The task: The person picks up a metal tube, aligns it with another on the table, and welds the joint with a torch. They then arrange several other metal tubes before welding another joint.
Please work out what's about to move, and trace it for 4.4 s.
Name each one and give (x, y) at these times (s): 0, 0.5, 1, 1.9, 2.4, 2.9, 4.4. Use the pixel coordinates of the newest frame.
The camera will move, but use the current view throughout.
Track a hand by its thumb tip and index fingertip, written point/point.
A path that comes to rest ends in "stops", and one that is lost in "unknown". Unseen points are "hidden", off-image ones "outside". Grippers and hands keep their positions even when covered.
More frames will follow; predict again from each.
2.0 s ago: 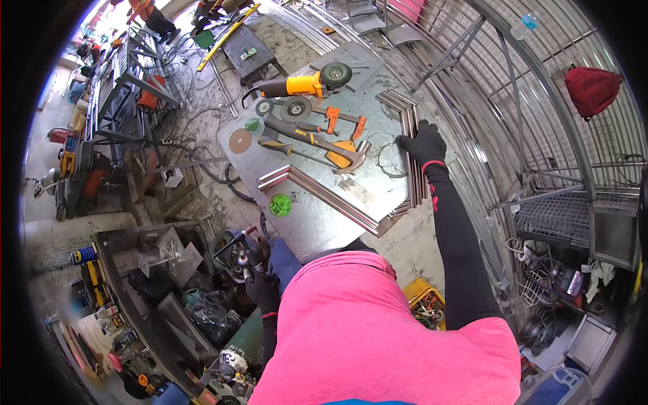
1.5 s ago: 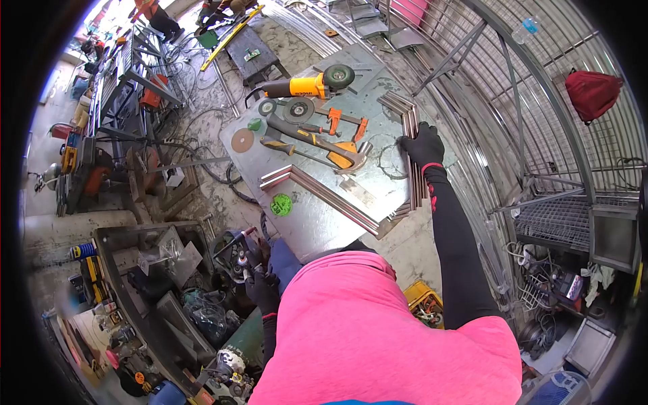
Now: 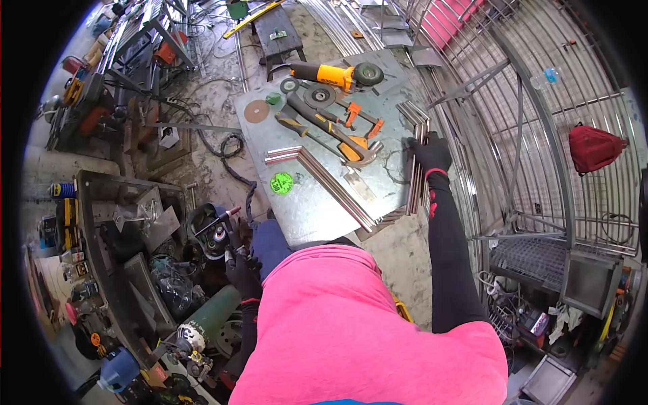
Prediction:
TIG welding torch: (233, 234) (237, 234) (238, 231) (233, 237) (234, 237) (235, 233) (263, 142)
L-shaped steel tube: (425, 155) (424, 158) (443, 156) (327, 180) (332, 183) stops
L-shaped steel tube: (333, 190) (333, 190) (333, 190) (317, 195) (326, 197) (321, 195) (317, 190)
left hand: (240, 251)/(237, 244) (243, 249)/(242, 246) (244, 248)/(242, 243) (244, 252)/(239, 248) (244, 252)/(238, 246) (245, 251)/(237, 244) (251, 156)/(256, 146)
right hand: (413, 139)/(430, 134) (418, 143)/(430, 139) (442, 148)/(449, 142) (304, 188)/(314, 156) (300, 177)/(312, 161) (311, 191)/(318, 161) (302, 178)/(320, 158)

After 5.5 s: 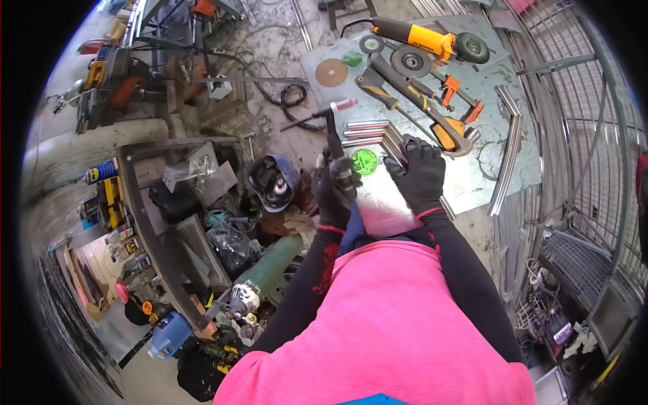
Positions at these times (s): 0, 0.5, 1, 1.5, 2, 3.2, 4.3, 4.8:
TIG welding torch: (333, 139) (350, 165) (354, 162) (351, 163) (355, 163) (357, 163) (348, 158) (280, 179)
bundle of L-shaped steel tubes: (509, 157) (509, 157) (509, 157) (509, 157) (509, 157) (511, 155) (530, 151) (530, 151)
L-shaped steel tube: (417, 162) (424, 167) (425, 170) (430, 177) (496, 167) hidden hidden hidden
L-shaped steel tube: (407, 172) (418, 183) (418, 183) (418, 183) (418, 183) (418, 183) (422, 180) (417, 171)
left hand: (326, 161)/(335, 150) (333, 182)/(351, 180) (338, 179)/(353, 173) (344, 183)/(352, 177) (338, 182)/(352, 176) (339, 182)/(355, 173) (328, 175)/(349, 173) (287, 200)/(296, 198)
right hand: (390, 159)/(410, 135) (465, 221)/(463, 219) (443, 224)/(434, 232) (452, 231)/(437, 234) (488, 233)/(478, 232) (503, 144)/(521, 141) (462, 224)/(471, 212) (442, 217)/(455, 201)

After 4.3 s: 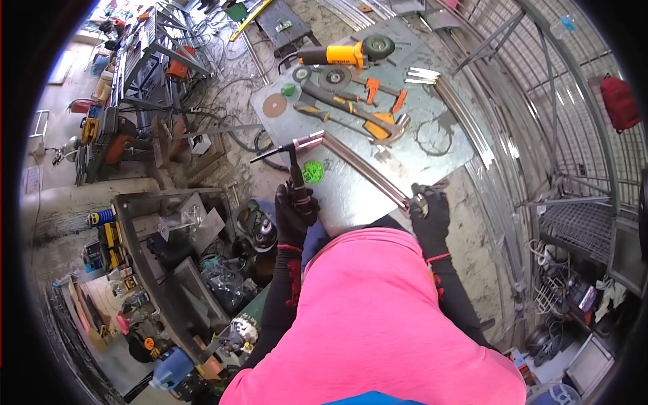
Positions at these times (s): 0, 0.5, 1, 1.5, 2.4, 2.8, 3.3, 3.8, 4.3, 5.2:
TIG welding torch: (296, 170) (238, 194) (244, 191) (245, 174) (269, 175) (275, 179) (279, 170) stops
L-shaped steel tube: (366, 173) (366, 171) (365, 189) (360, 190) (354, 150) (340, 144) (341, 138) stops
left hand: (280, 188)/(300, 184) (247, 211)/(254, 208) (247, 209)/(254, 206) (241, 192)/(248, 188) (255, 189)/(261, 190) (262, 194)/(269, 180) (266, 184)/(270, 173) (268, 181)/(269, 182) stops
right hand: (414, 202)/(419, 187) (399, 206)/(409, 187) (394, 232)/(399, 225) (376, 230)/(381, 220) (383, 118)/(376, 110) (364, 83)/(356, 89) (359, 74)/(358, 79) stops

